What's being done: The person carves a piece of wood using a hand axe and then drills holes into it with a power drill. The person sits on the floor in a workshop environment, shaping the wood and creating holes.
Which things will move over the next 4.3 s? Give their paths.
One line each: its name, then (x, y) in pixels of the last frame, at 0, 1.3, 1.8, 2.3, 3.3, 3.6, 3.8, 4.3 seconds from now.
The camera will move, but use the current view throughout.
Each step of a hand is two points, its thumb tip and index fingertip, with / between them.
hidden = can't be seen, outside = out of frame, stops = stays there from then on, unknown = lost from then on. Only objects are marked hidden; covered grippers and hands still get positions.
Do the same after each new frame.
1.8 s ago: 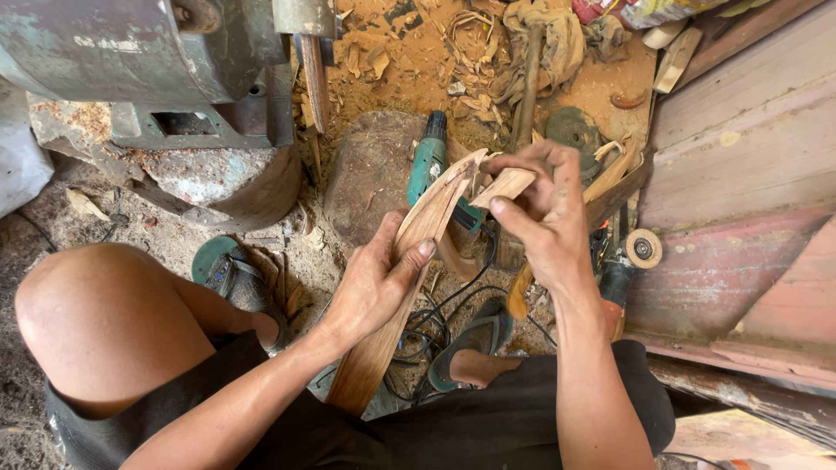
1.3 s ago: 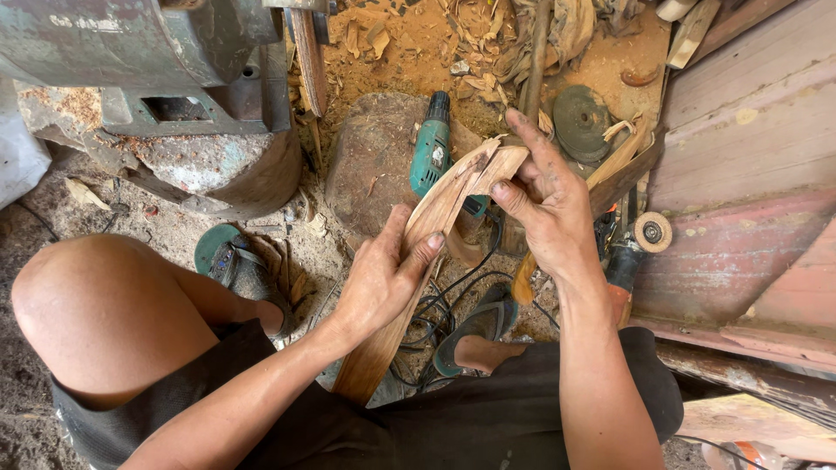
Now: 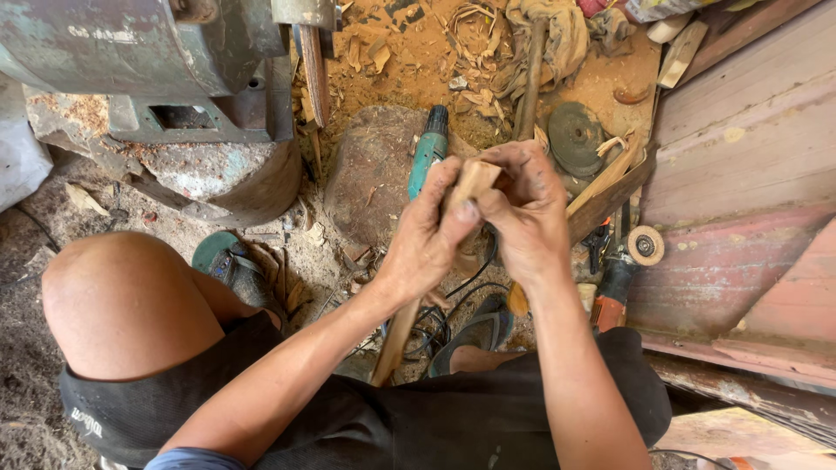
long carved wooden piece: (426, 261) (402, 240) (397, 239) (394, 250) (395, 223) (419, 206) (459, 243) (468, 255)
small wooden block: (481, 178) (372, 104) (363, 103) (363, 107) hidden hidden hidden hidden
left hand: (472, 211)/(469, 166) (360, 108)/(381, 77) (355, 113)/(363, 91) (353, 122)/(360, 131) (417, 177)/(371, 129) (452, 242)/(414, 161) (485, 292)/(464, 205) (494, 289)/(472, 237)
right hand: (494, 198)/(489, 162) (404, 267)/(405, 237) (398, 269)/(396, 243) (404, 279)/(397, 266) (375, 294)/(390, 257) (476, 252)/(459, 207) (520, 247)/(501, 188) (505, 248)/(498, 210)

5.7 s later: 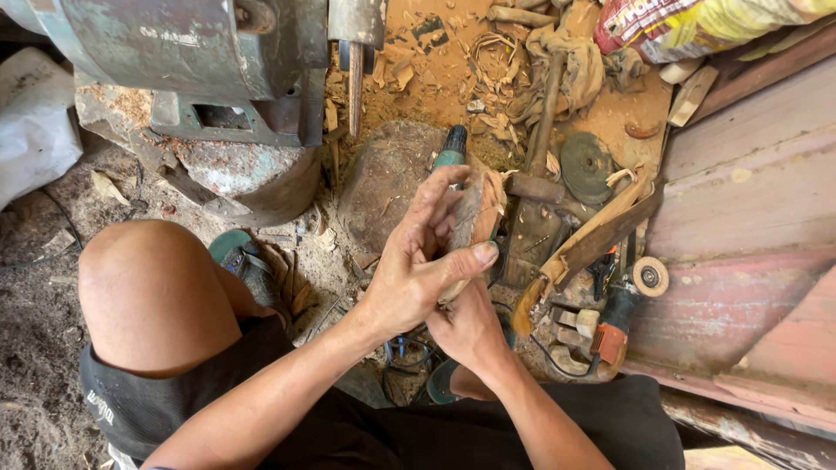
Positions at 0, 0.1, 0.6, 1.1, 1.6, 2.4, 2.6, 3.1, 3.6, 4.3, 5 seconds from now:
long carved wooden piece: (470, 242) (468, 240) (456, 273) (454, 281) (477, 242) (426, 265) (390, 254) (328, 308) (330, 297) (340, 305) (338, 305)
green power drill: (449, 164) (449, 164) (449, 164) (449, 164) (449, 164) (449, 164) (449, 190) (435, 184) (420, 211) (373, 251) (374, 252)
left hand: (486, 255)/(465, 180) (484, 255)/(466, 182) (477, 221)/(489, 192) (480, 218)/(489, 199) (512, 277)/(475, 188) (451, 233)/(438, 173) (435, 187)/(419, 145) (367, 265)/(361, 243) (361, 264)/(358, 248) (373, 269)/(364, 250) (370, 268)/(362, 247)
right hand: (423, 298)/(428, 269) (426, 300)/(425, 292) (434, 286)/(435, 263) (431, 292)/(434, 254) (442, 283)/(438, 285) (447, 316)/(464, 229) (477, 249)/(509, 221) (438, 230)/(466, 175) (462, 261)/(460, 239) (424, 298)/(423, 281) (426, 298)/(428, 287)

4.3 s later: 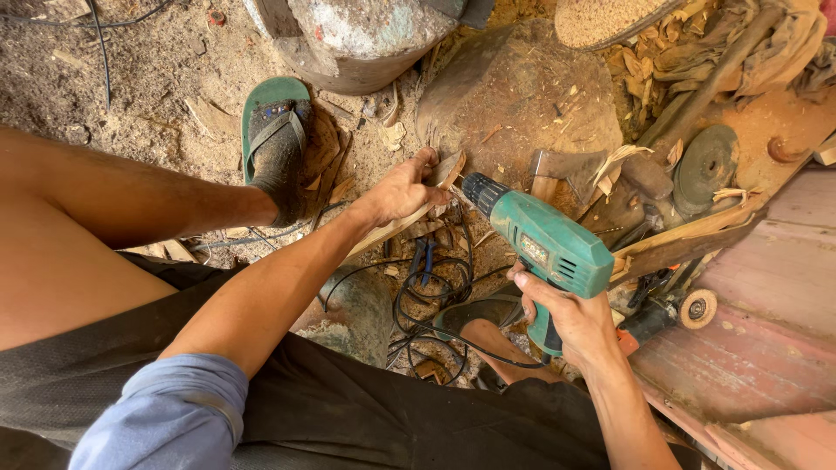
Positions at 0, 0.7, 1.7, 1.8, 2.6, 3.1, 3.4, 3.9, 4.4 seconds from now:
green power drill: (546, 245) (544, 245) (536, 252) (537, 251) (519, 262) (511, 258) (510, 265) (544, 277) (540, 269)
right hand: (520, 279)/(521, 255) (520, 278)/(523, 264) (517, 284)/(517, 258) (517, 283)/(517, 257) (498, 290)/(504, 270) (489, 290)/(495, 270) (485, 292)/(488, 274) (504, 298)/(507, 270) (497, 292)/(502, 268)

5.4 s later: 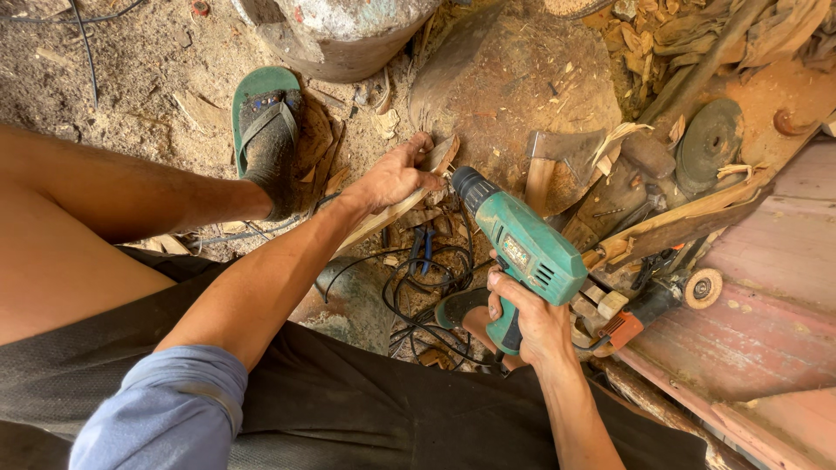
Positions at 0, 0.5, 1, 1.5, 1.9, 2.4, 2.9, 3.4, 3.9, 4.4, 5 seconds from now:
long carved wooden piece: (388, 213) (393, 214) (392, 214) (392, 214) (394, 215) (395, 214) (390, 218) (395, 210) (410, 194) (501, 169) (505, 190)
green power drill: (525, 248) (516, 250) (508, 240) (510, 240) (509, 241) (521, 255) (549, 269) (536, 136) (521, 135) (554, 126) (554, 126)
left hand: (442, 186)/(433, 161) (445, 187)/(442, 145) (441, 187)/(441, 142) (443, 185)/(444, 150) (438, 189)/(441, 149) (438, 189)/(444, 145) (441, 189)/(444, 151) (459, 182)/(453, 130) (481, 152)/(468, 112) (514, 195)/(511, 148) (519, 223)/(524, 163)
right hand: (492, 277)/(495, 252) (482, 277)/(487, 254) (476, 271)/(480, 247) (475, 270)/(481, 247) (474, 271)/(478, 247) (484, 282)/(487, 266) (512, 291)/(523, 259) (527, 203)/(570, 143) (518, 201)/(542, 160) (531, 184)/(529, 192) (533, 207)/(535, 226)

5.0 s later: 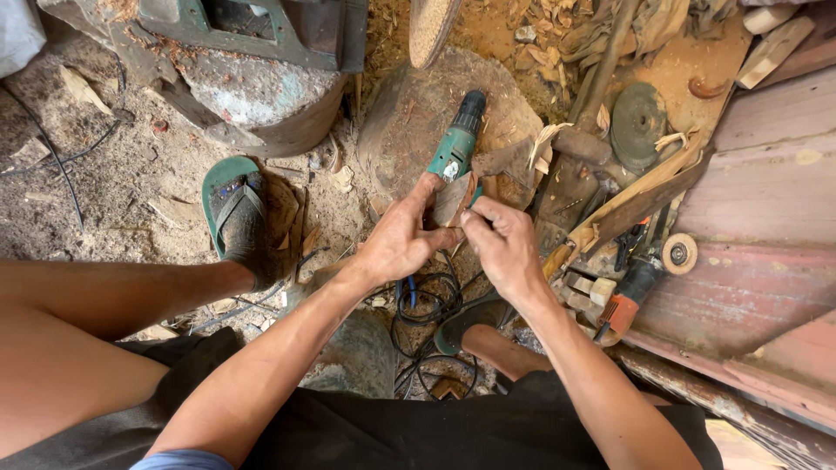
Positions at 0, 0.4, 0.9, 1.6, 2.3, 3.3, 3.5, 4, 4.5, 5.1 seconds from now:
long carved wooden piece: (441, 211) (364, 238) (367, 217) (351, 245) (355, 222) stops
green power drill: (455, 153) (449, 167) (475, 194) (466, 312) (557, 273) (508, 247) (506, 240) (504, 238) (501, 233) (499, 228)
left hand: (454, 237)/(446, 185) (405, 205)/(387, 170) (399, 198)/(387, 160) (423, 212)/(412, 176) (432, 171)/(407, 137) (479, 173)/(480, 178) (478, 171)/(478, 174) (480, 170)/(481, 171) (477, 163)/(477, 163) (473, 158)/(473, 159)
right hand: (466, 220)/(473, 236) (442, 225)/(475, 178) (467, 239)/(493, 200) (479, 340)/(498, 287) (525, 302)/(558, 274) (491, 273)/(486, 258) (486, 264)/(483, 254) (488, 264)/(483, 259) (487, 258)/(484, 254) (486, 253)/(481, 247)

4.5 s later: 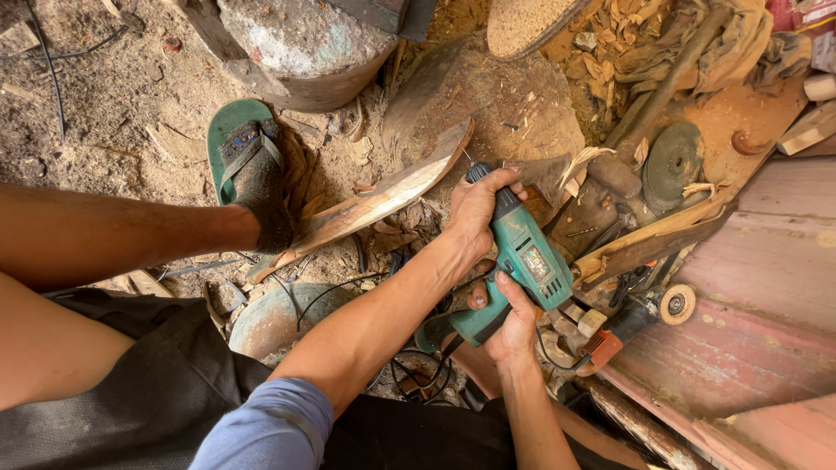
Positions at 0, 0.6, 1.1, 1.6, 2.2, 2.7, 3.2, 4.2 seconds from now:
green power drill: (525, 255) (526, 248) (523, 241) (524, 240) (529, 242) (534, 245) (540, 246) (540, 253)
left hand: (515, 172)/(515, 171) (513, 165)/(511, 166) (500, 147)/(504, 159) (495, 145)/(500, 152) (501, 149)/(503, 156) (509, 161)/(508, 167) (508, 158)/(508, 165) (514, 168)/(514, 172)
right hand: (501, 275)/(499, 269) (502, 270)/(498, 261) (496, 266)/(502, 248) (490, 262)/(497, 251) (497, 266)/(506, 254) (502, 272)/(511, 257) (511, 265)/(542, 248) (516, 270)/(512, 257)

